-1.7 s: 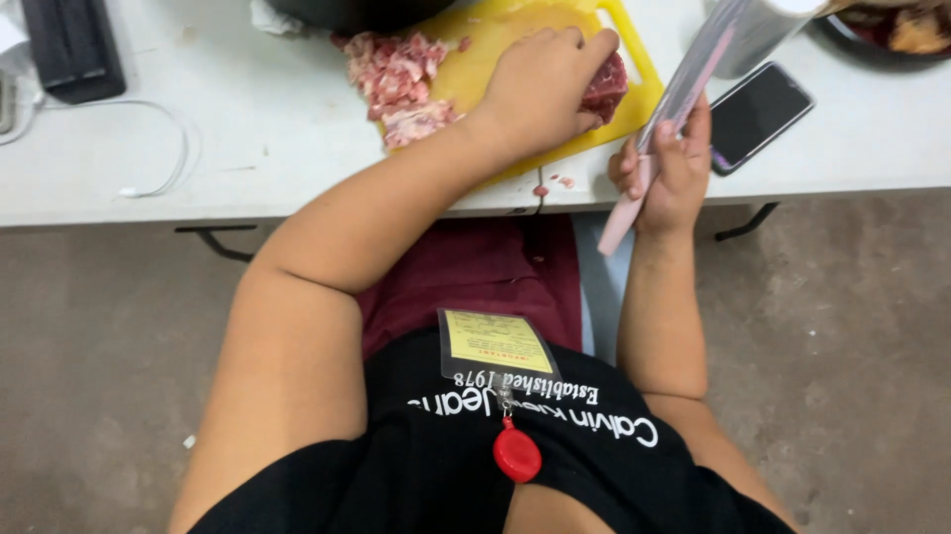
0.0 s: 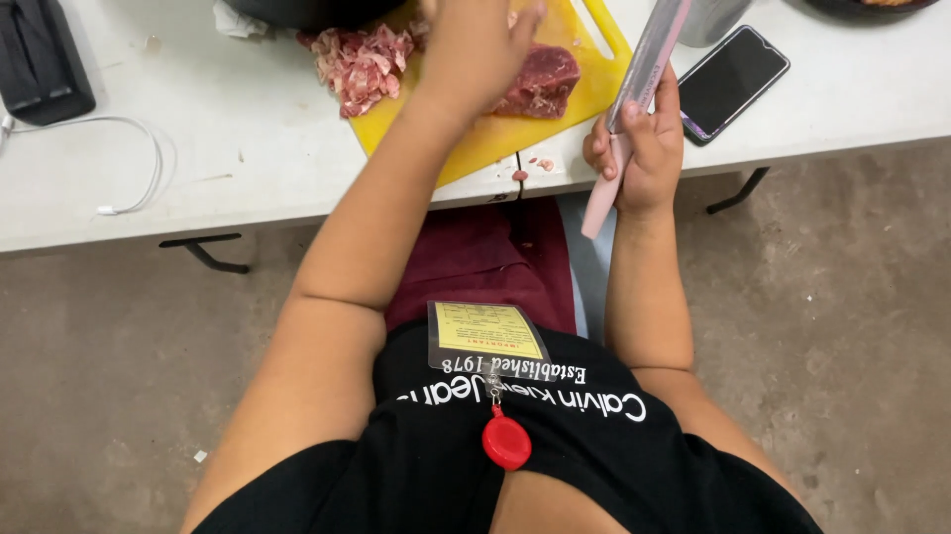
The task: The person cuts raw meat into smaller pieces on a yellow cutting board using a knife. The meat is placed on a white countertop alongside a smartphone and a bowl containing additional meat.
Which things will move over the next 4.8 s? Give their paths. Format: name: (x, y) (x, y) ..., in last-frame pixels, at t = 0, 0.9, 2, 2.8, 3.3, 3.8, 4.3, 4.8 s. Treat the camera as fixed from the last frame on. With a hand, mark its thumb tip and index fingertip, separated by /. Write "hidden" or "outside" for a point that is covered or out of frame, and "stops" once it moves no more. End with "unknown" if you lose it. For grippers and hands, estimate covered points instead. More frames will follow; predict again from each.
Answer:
pink-handled kitchen knife: (633, 101) (629, 104) (539, 131) (558, 133) (539, 146) (511, 149) (497, 141) (501, 133)
red chunk of raw meat: (535, 82) (466, 88) (441, 127) (443, 118) (450, 135) (441, 117) (445, 122) (463, 124)
right hand: (626, 103)/(644, 56) (624, 106)/(641, 61) (535, 147)/(561, 76) (548, 163)/(584, 98) (530, 167)/(559, 104) (504, 171)/(529, 107) (499, 160)/(506, 84) (505, 150)/(510, 74)

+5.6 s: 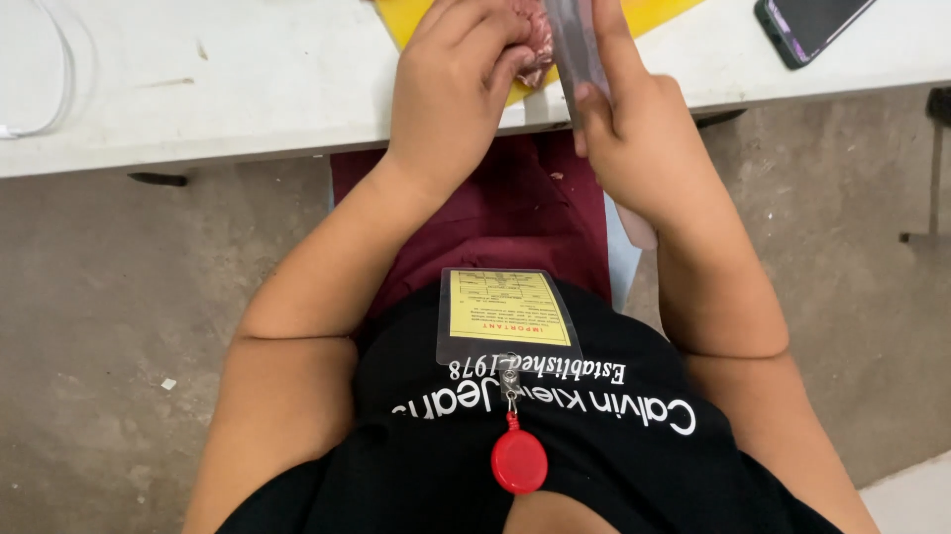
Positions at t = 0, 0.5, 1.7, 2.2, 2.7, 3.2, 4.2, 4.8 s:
pink-handled kitchen knife: (584, 74) (581, 104) (578, 115) (560, 92) (549, 73) (553, 107) (586, 110) (541, 79)
red chunk of raw meat: (532, 40) (525, 47) (521, 52) (508, 50) (505, 41) (512, 32) (507, 35) (537, 15)
left hand: (522, 45)/(525, 34) (511, 36)/(515, 39) (499, 43)/(513, 39) (506, 57)/(509, 37) (506, 59)/(514, 44) (511, 79)/(500, 54) (456, 39)/(452, 33) (465, 62)/(475, 59)
right hand: (592, 97)/outside (597, 147)/(603, 45) (595, 160)/(592, 56) (575, 126)/(567, 10) (559, 97)/outside (567, 147)/(557, 36) (601, 156)/(608, 42) (563, 131)/(552, 22)

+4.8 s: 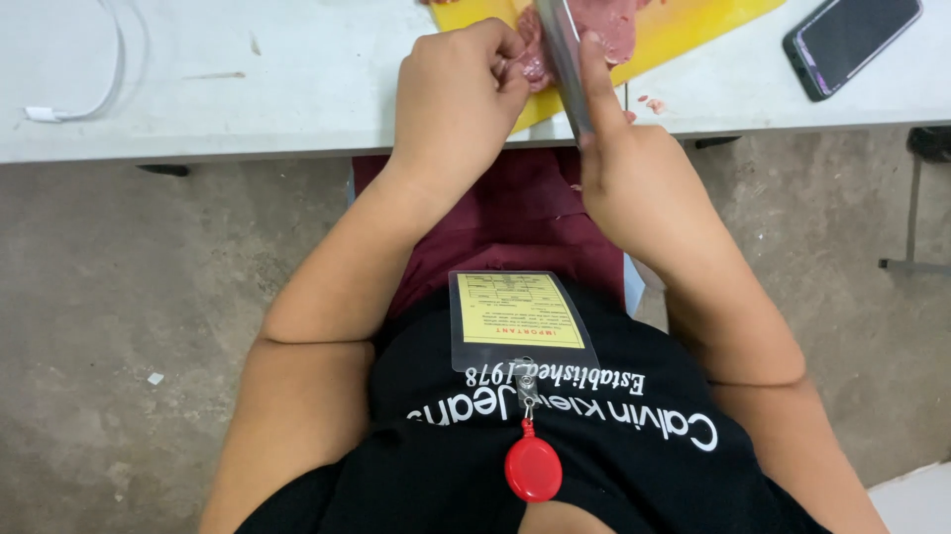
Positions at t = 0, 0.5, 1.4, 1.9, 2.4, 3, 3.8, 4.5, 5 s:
pink-handled kitchen knife: (576, 96) (570, 84) (644, 196) (832, 161) (670, 111) (636, 85) (624, 116) (612, 114) (602, 115)
red chunk of raw meat: (580, 36) (593, 32) (612, 39) (630, 32) (588, 40) (573, 45) (568, 48) (573, 52) (582, 50)
left hand: (502, 75)/(512, 73) (511, 79)/(520, 79) (433, 46)/(453, 41) outside (571, 75)/(568, 7) (571, 75)/(573, 45) (557, 68)/(559, 43) stops
right hand: (594, 147)/(592, 43) (593, 126)/(588, 18) (676, 231)/(642, 133) (826, 198)/(893, 74) (680, 147)/(691, 33) (645, 114)/outside (636, 150)/(640, 44) (627, 142)/(624, 28) (615, 150)/(622, 44)

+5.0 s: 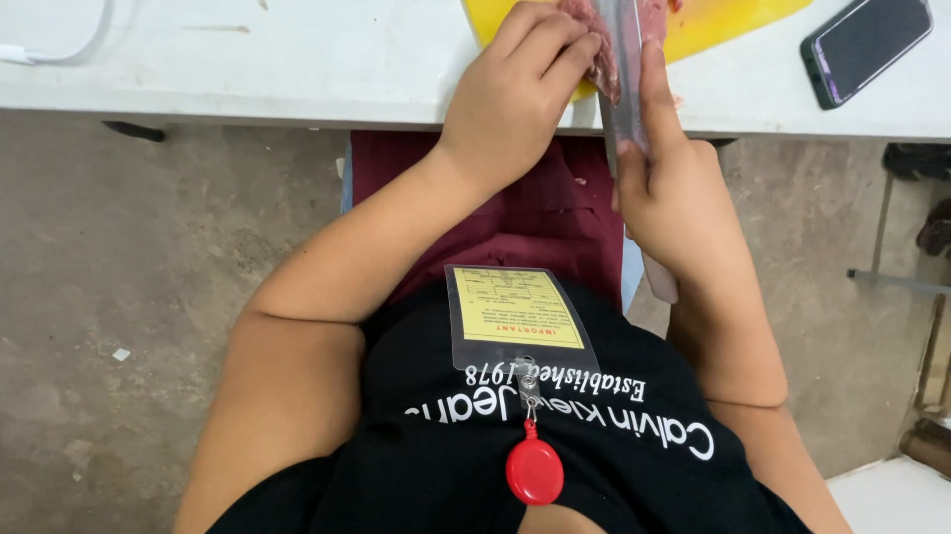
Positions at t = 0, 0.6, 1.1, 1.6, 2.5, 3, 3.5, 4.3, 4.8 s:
pink-handled kitchen knife: (626, 111) (622, 113) (616, 112) (642, 112) (609, 109) (602, 78) (849, 128) (694, 107) (681, 85)
red chunk of raw meat: (609, 40) (622, 32) (629, 26) (618, 28) (635, 14) (635, 14) (623, 25) (593, 30) (603, 35)
left hand: (576, 55)/(589, 37) (584, 58)/(594, 43) (550, 45)/(572, 10) (548, 38)/(562, 7) (560, 69)/(578, 58) (555, 73)/(570, 68) outside (595, 38)/(606, 6) (600, 61)/(615, 31)
right hand: (635, 149)/(654, 37) (629, 147)/(648, 35) (632, 144)/(631, 33) (649, 158)/(674, 31) (618, 162)/(626, 48) (626, 136)/(619, 4) (832, 154)/(947, 28) (696, 146)/(736, 36) (685, 117)/outside

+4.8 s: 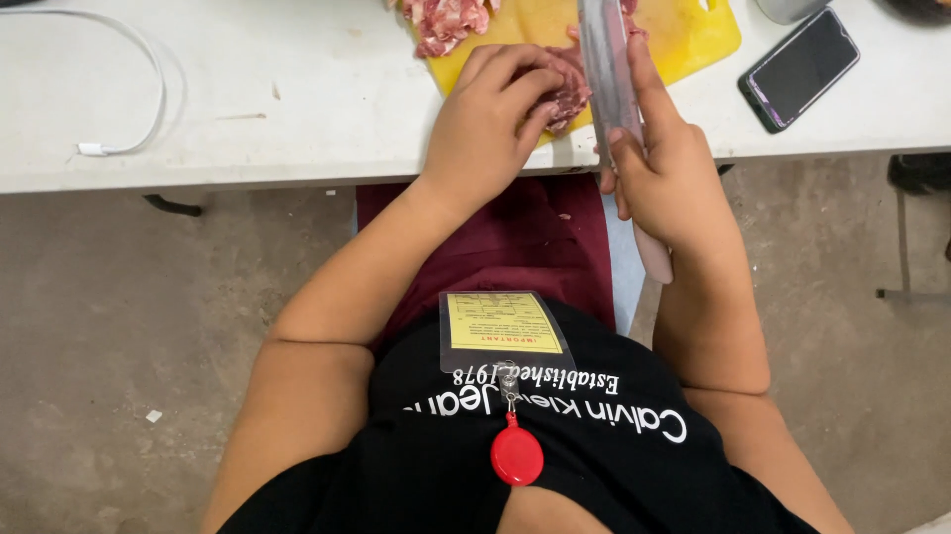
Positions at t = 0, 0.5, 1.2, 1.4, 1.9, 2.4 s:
pink-handled kitchen knife: (617, 116) (608, 98) (601, 115) (600, 113) (600, 115) (603, 130)
right hand: (625, 140)/(633, 36) (618, 118)/(626, 15) (614, 139)/(608, 40) (610, 140)/(608, 42) (607, 138)/(598, 38) (606, 146)/(592, 50)

